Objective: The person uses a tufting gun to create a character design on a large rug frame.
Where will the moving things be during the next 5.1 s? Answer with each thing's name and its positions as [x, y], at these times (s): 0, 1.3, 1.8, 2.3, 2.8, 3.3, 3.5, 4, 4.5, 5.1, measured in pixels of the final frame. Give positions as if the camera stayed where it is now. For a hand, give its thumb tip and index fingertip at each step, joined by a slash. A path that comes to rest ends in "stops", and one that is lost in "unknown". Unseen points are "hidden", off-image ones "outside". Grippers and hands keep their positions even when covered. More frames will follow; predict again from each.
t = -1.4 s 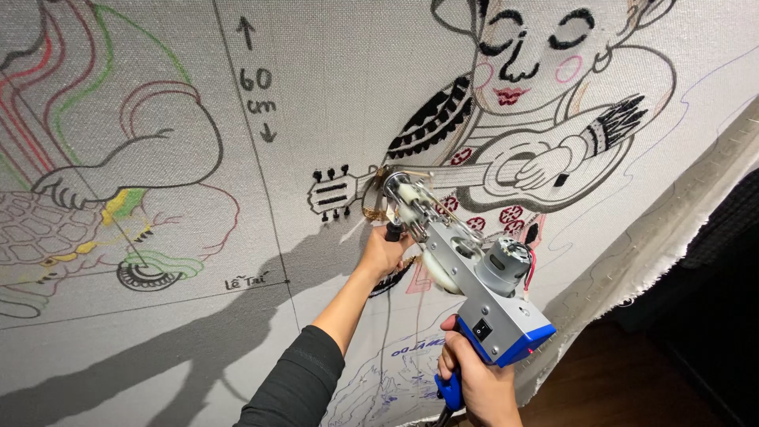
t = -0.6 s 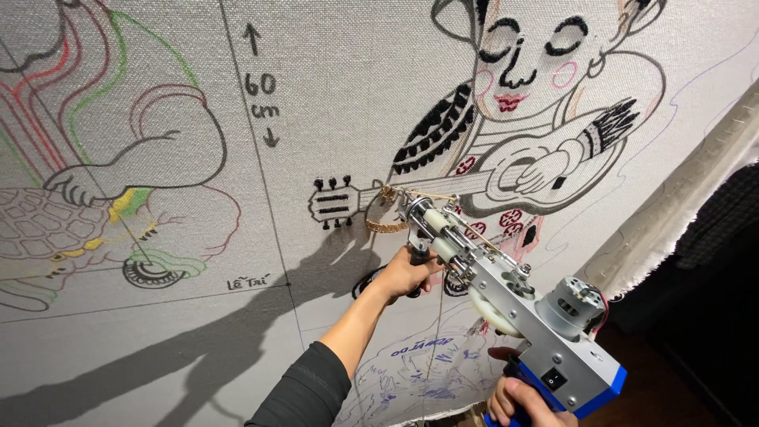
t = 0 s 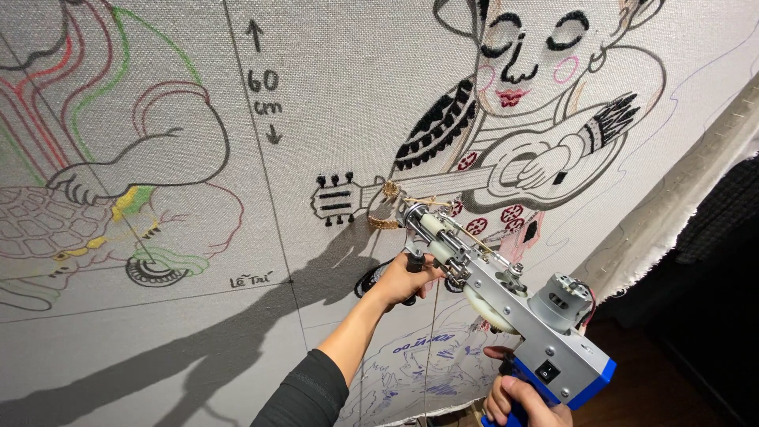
silver and blue tufting gun: [510, 311] [471, 280] [473, 278] [474, 275] [474, 273] [478, 278] [491, 287] [525, 314] [509, 311] [508, 312]
left hand: [437, 271]/[431, 262] [415, 243]/[408, 253] [418, 238]/[408, 247] [419, 236]/[410, 247] [418, 235]/[409, 243] [420, 238]/[416, 238] [430, 249]/[418, 254] [450, 265]/[442, 268] [440, 275]/[432, 264] [436, 275]/[430, 266]
right hand: [506, 381]/[491, 353] [452, 340]/[447, 330] [454, 335]/[446, 320] [456, 333]/[448, 322] [456, 333]/[448, 322] [462, 337]/[454, 322] [482, 352]/[468, 326] [526, 382]/[504, 353] [509, 382]/[491, 355] [508, 382]/[490, 354]

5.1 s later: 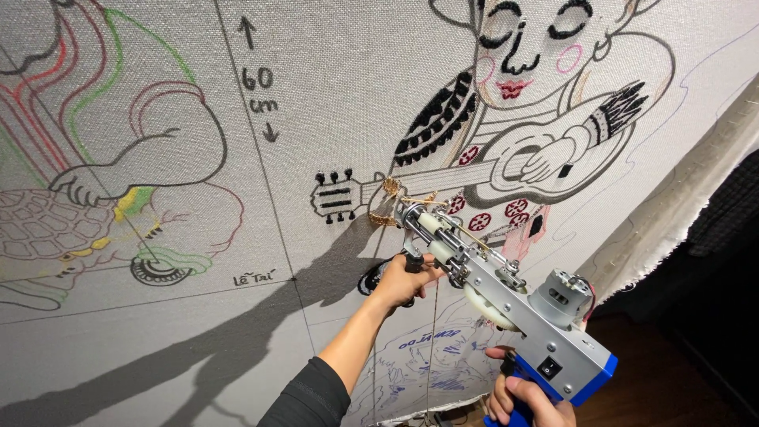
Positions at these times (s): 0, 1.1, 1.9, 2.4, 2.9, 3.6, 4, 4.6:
silver and blue tufting gun: [512, 311] [482, 284] [481, 275] [483, 271] [485, 270] [518, 292] [552, 305] [562, 312]
left hand: [439, 273]/[434, 264] [425, 248]/[416, 257] [425, 237]/[415, 248] [426, 236]/[417, 245] [429, 233]/[418, 243] [441, 253]/[437, 255] [462, 256]/[457, 247] [399, 191]/[387, 191]
right hand: [511, 383]/[493, 353] [471, 349]/[458, 329] [466, 339]/[459, 327] [471, 334]/[464, 322] [474, 333]/[465, 321] [525, 361]/[516, 345] [558, 378]/[528, 339] [568, 386]/[538, 345]

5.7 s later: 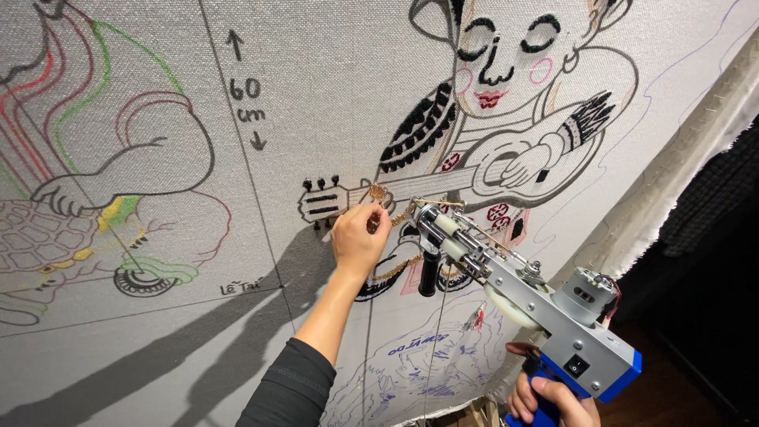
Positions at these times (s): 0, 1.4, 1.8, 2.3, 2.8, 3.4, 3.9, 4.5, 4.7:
silver and blue tufting gun: [529, 308] [501, 295] [481, 288] [456, 278] [457, 277] [459, 273] [460, 272] [523, 307] [520, 303]
left hand: [382, 213]/[379, 217] [428, 263]/[423, 255] [424, 253]/[420, 253] [405, 244]/[396, 248] [408, 238]/[399, 237] [409, 239]/[401, 240] [407, 234]/[406, 237] [441, 260]/[441, 262] [445, 265]/[434, 259]
right hand: [541, 383]/[513, 348] [505, 364]/[483, 336] [478, 352]/[463, 328] [437, 331]/[437, 325] [436, 326]/[439, 323] [442, 324]/[440, 314] [447, 323]/[447, 312] [526, 371]/[507, 338] [526, 371]/[505, 341]

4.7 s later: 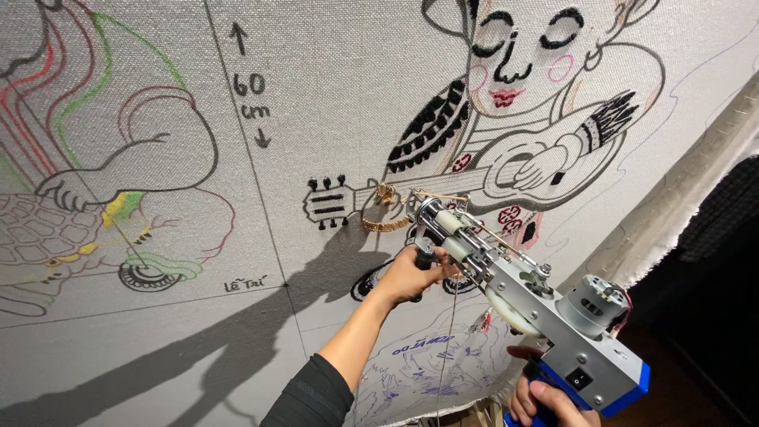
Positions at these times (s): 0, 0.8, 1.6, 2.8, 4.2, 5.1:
silver and blue tufting gun: [534, 314] [540, 317] [540, 321] [544, 326] [523, 314] [510, 306]
left hand: [455, 270]/[444, 264] [375, 209]/[372, 208] [392, 202]/[386, 202] [399, 199]/[378, 175] [449, 276]/[438, 269] [436, 268]/[437, 268]
right hand: [537, 386]/[516, 352] [544, 388]/[522, 357] [544, 395]/[524, 360] [550, 402]/[529, 367] [530, 391]/[511, 362] [514, 380]/[493, 351]

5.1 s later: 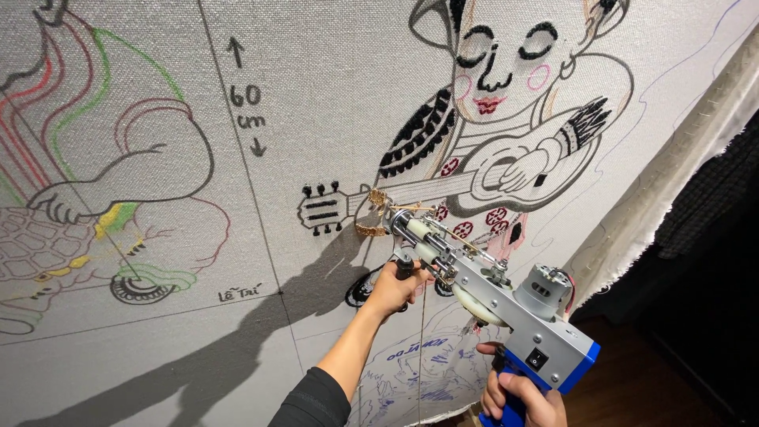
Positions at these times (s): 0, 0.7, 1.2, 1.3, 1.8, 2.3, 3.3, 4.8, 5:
silver and blue tufting gun: [499, 306] [476, 298] [453, 291] [454, 289] [458, 285] [465, 283] [397, 302] [348, 340] [349, 346]
left hand: [427, 272]/[428, 272] [417, 261]/[416, 265] [404, 259]/[405, 263] [403, 254]/[404, 261] [406, 248]/[404, 257] [410, 247]/[408, 254] [333, 304]/[335, 319] [298, 346]/[304, 360] [303, 348]/[305, 363]
right hand: [505, 376]/[485, 350] [470, 365]/[455, 338] [437, 347]/[443, 329] [438, 347]/[442, 332] [442, 341]/[446, 324] [451, 343]/[454, 327] [463, 236]/[443, 244] [377, 238]/[379, 210] [383, 220]/[389, 204]

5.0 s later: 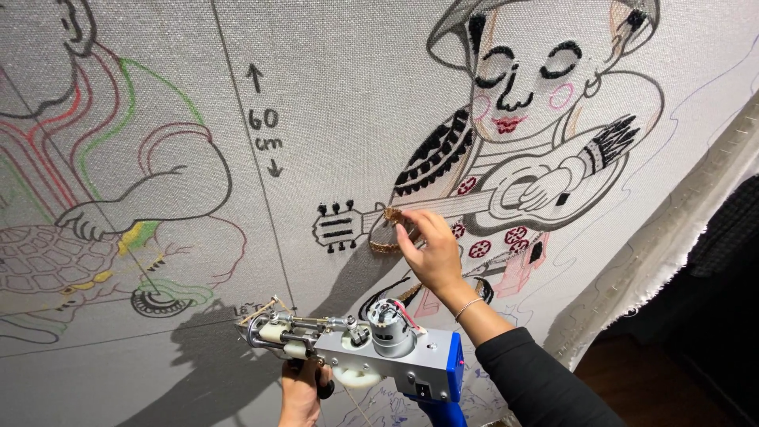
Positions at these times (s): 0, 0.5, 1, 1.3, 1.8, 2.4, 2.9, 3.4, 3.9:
right hand: [399, 229]/[405, 213] [390, 240]/[399, 211] [394, 218]/[402, 217] [400, 223]/[409, 224] [399, 224]/[408, 227] [397, 215]/[403, 218] [393, 220]/[404, 221] [404, 234]/[413, 236] [393, 223]/[404, 223]

